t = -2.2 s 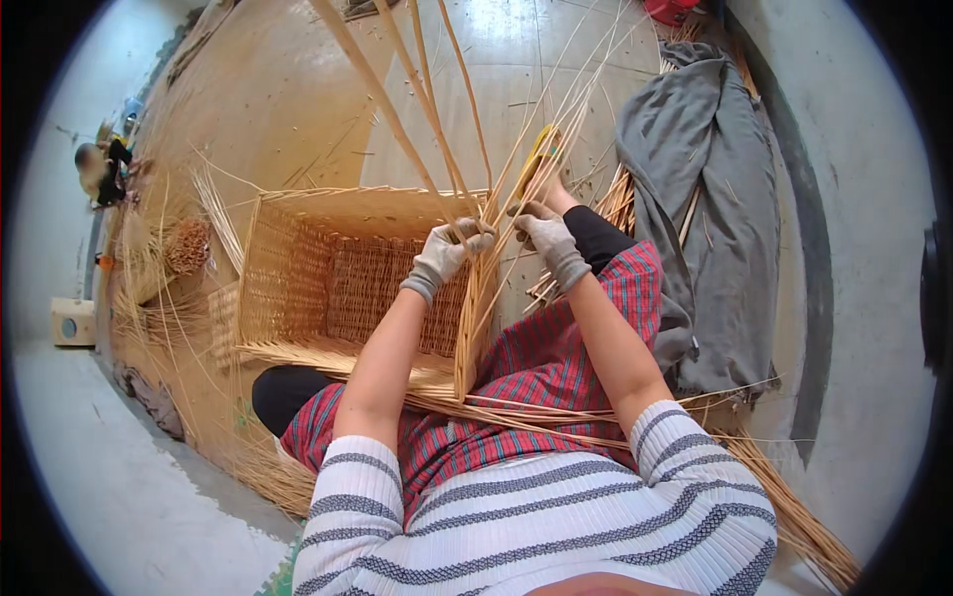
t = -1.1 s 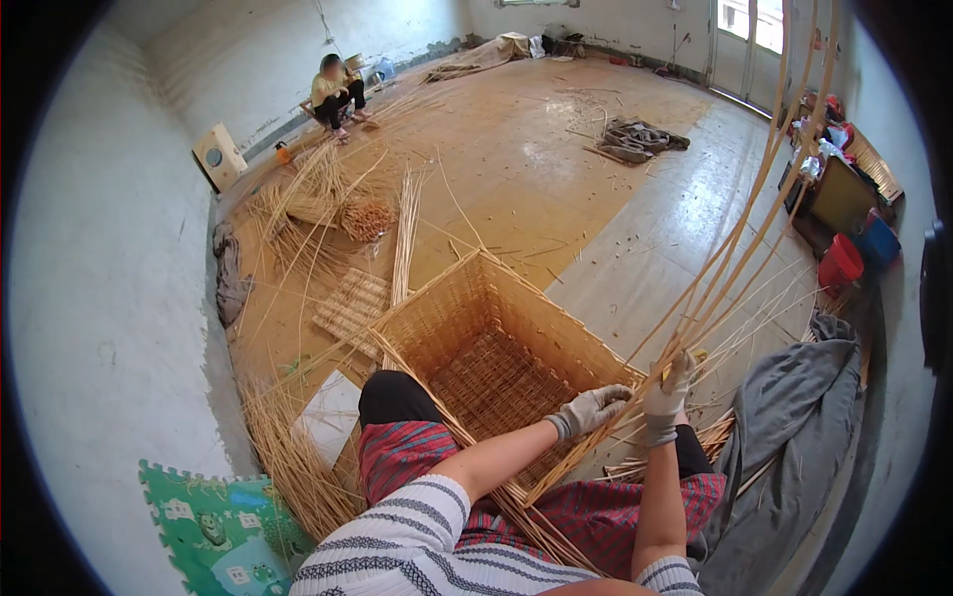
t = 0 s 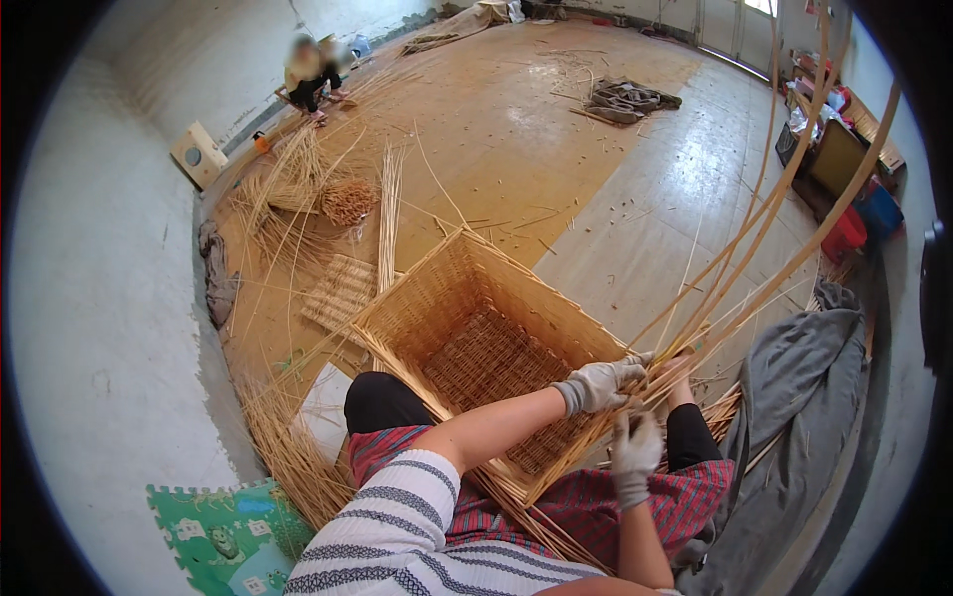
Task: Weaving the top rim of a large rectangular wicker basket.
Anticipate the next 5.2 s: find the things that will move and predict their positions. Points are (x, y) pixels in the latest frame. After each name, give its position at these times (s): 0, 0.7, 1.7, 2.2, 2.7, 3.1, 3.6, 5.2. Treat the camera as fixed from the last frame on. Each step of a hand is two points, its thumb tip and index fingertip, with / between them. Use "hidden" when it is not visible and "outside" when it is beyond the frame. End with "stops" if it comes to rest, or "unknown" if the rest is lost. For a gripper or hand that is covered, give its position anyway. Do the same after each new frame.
large rectangular wicker basket: (488, 361) (500, 366) (501, 372) (509, 372) (503, 375) (478, 373) (538, 335) (502, 288)
left hand: (625, 401)/(639, 372) (620, 384)/(632, 364) (617, 408)/(631, 383) (622, 404)/(633, 348) (619, 400)/(631, 357) (432, 466)/(419, 441) (480, 357)/(441, 350) (419, 347)/(389, 342)
right hand: (615, 410)/(634, 411) (628, 392)/(630, 382) (629, 358)/(645, 332) (651, 317)/(677, 304) (630, 336)/(627, 338) (623, 328)/(616, 341) (665, 378)/(661, 380) (577, 353)/(576, 346)

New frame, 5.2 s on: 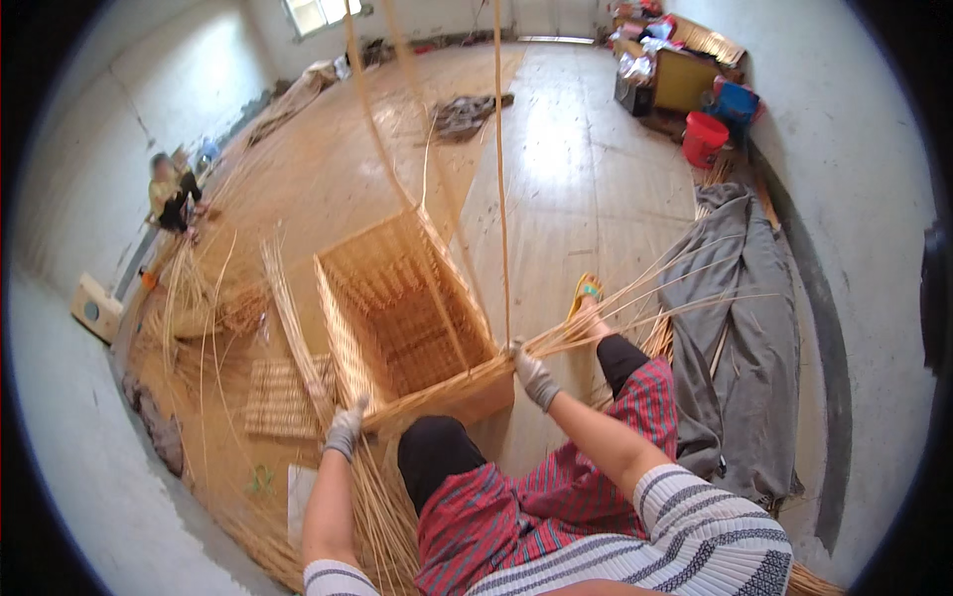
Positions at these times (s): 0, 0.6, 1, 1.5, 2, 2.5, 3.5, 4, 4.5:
large rectangular wicker basket: (411, 325) (395, 350) (395, 349) (401, 352) (395, 356) (389, 353) (399, 351) (402, 349) (388, 352)
left hand: (362, 408)/(335, 416) (363, 441)/(359, 448) (428, 399)/(402, 371) (445, 412)/(442, 403) (418, 353)/(405, 339) (488, 399)/(491, 377) (498, 387)/(492, 377) (498, 383)/(490, 375) (489, 380)/(484, 379)
right hand: (502, 352)/(499, 347) (510, 352)/(507, 362) (500, 356)/(496, 360) (495, 369)/(492, 355) (496, 361)/(491, 358) (499, 360)/(489, 355) (536, 372)/(539, 364) (538, 392)/(536, 384) (526, 396)/(518, 384)

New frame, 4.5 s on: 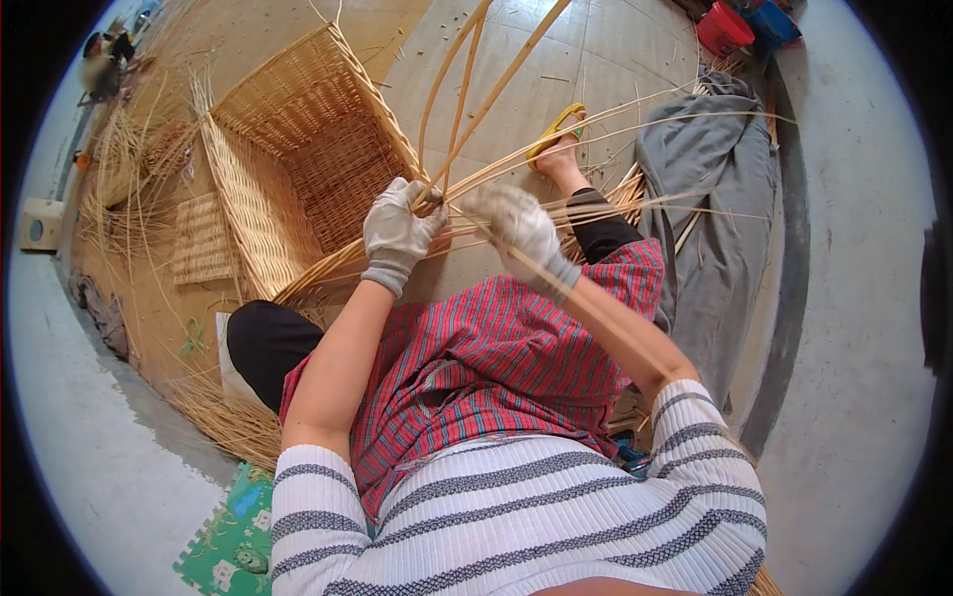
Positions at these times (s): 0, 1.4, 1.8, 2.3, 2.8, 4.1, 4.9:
left hand: (438, 202)/(432, 200) (422, 229)/(435, 200) (438, 122)/(423, 89) (425, 236)/(428, 159) (432, 237)/(439, 200) (435, 234)/(445, 205) (433, 237)/(449, 208)
right hand: (481, 230)/(473, 214) (450, 187)/(465, 183) (445, 184)/(464, 193) (443, 185)/(468, 188) (486, 230)/(448, 225) (407, 176)/(359, 150) (450, 160)/(436, 137)

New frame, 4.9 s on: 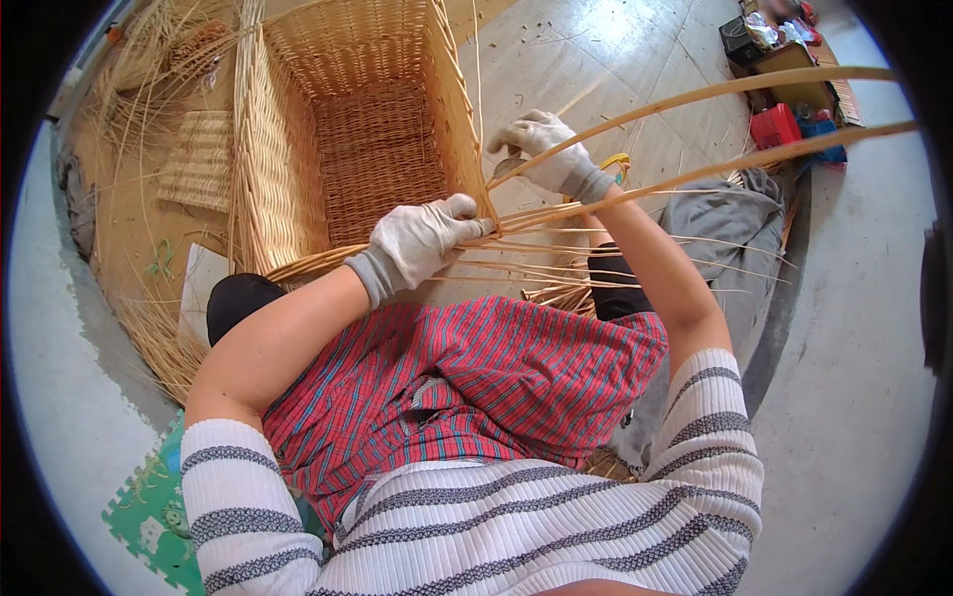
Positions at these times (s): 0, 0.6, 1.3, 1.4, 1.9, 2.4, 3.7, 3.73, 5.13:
large rectangular wicker basket: (365, 142) (365, 142) (383, 130) (348, 140) (368, 137) (365, 135) (368, 131) (363, 129) (370, 157)
left hand: (456, 253)/(482, 229) (460, 242)/(489, 226) (458, 242)/(481, 221) (453, 238)/(477, 217) (468, 252)/(473, 223) (476, 237)/(466, 225) (488, 248)/(482, 228) (484, 246)/(480, 225) (465, 291)/(466, 284)
right hand: (495, 176)/(489, 147) (477, 167)/(490, 111) (468, 160)/(479, 150) (492, 177)/(503, 176) (535, 200)/(536, 198) (548, 218)/(535, 221) (463, 158)/(483, 148) (465, 154)/(486, 142) (464, 246)/(479, 208)

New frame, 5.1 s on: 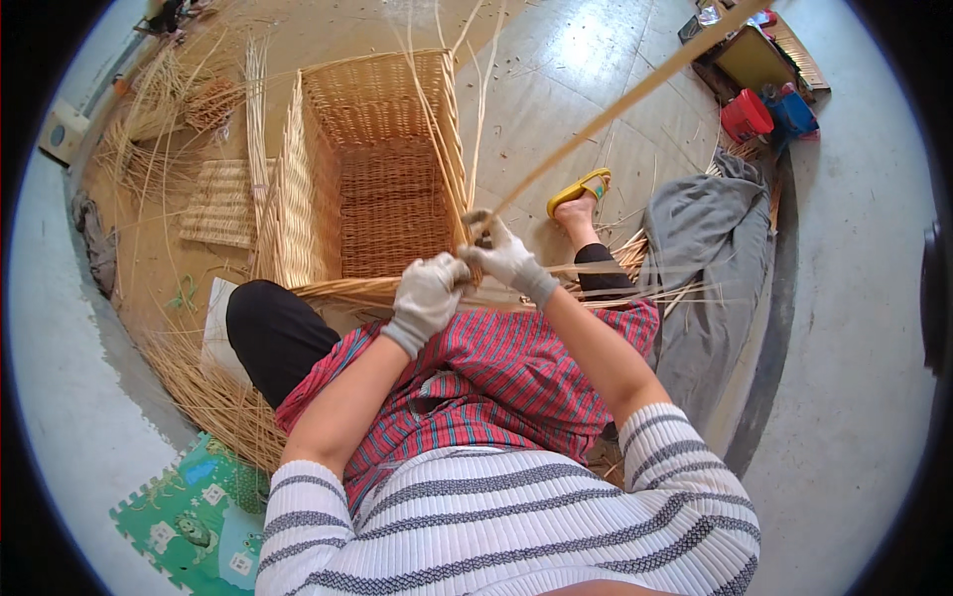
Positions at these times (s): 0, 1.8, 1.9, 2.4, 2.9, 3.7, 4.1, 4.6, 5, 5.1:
large rectangular wicker basket: (375, 179) (383, 187) (383, 187) (395, 186) (382, 185) (382, 183) (391, 177) (383, 186) (384, 187) (398, 178)
left hand: (464, 286)/(465, 279) (485, 218)/(468, 176) (483, 217)/(464, 174) (481, 193)/(466, 171) (468, 180)/(467, 168) (437, 194)/(448, 185) (430, 208)/(445, 203) (447, 136)/(435, 147) (445, 152)/(439, 162) (456, 147)/(449, 156)
right hand: (461, 249)/(471, 218) (500, 160)/(485, 161) (527, 163)/(506, 177) (533, 265)/(559, 275) (432, 287)/(481, 236) (419, 304)/(433, 282) (418, 307)/(437, 290) (521, 220)/(518, 211) (496, 141)/(493, 141) (492, 128)/(487, 120)

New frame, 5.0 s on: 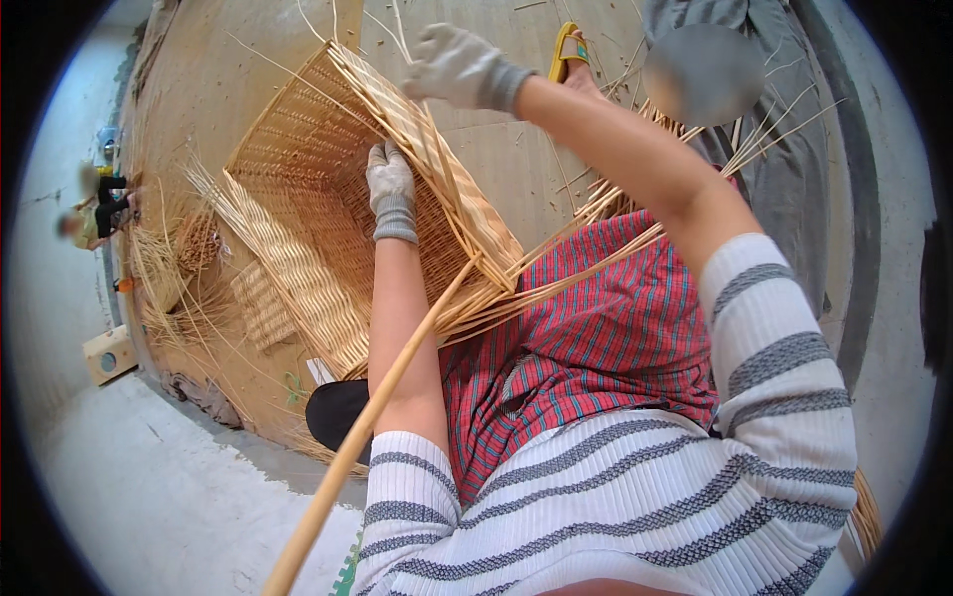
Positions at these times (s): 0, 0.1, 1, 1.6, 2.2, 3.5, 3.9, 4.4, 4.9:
large rectangular wicker basket: (362, 209) (362, 199) (374, 219) (401, 241) (415, 235) (395, 226) (401, 220) (404, 213) (409, 211)
left hand: (390, 134)/(395, 143) (394, 123)/(399, 131) (517, 280)/(473, 248) (537, 355)/(491, 309) (518, 353)/(504, 313) (504, 234)/(464, 201) (479, 192)/(486, 199) (496, 205)/(489, 198) (510, 226)/(502, 201)
right hand: (424, 88)/(421, 90) (405, 82)/(393, 79) (549, 236)/(549, 225) (513, 247)/(516, 232) (468, 186)/(479, 196) (491, 187)/(507, 169) (496, 205)/(482, 191) (566, 244)/(557, 246) (528, 194)/(518, 178)

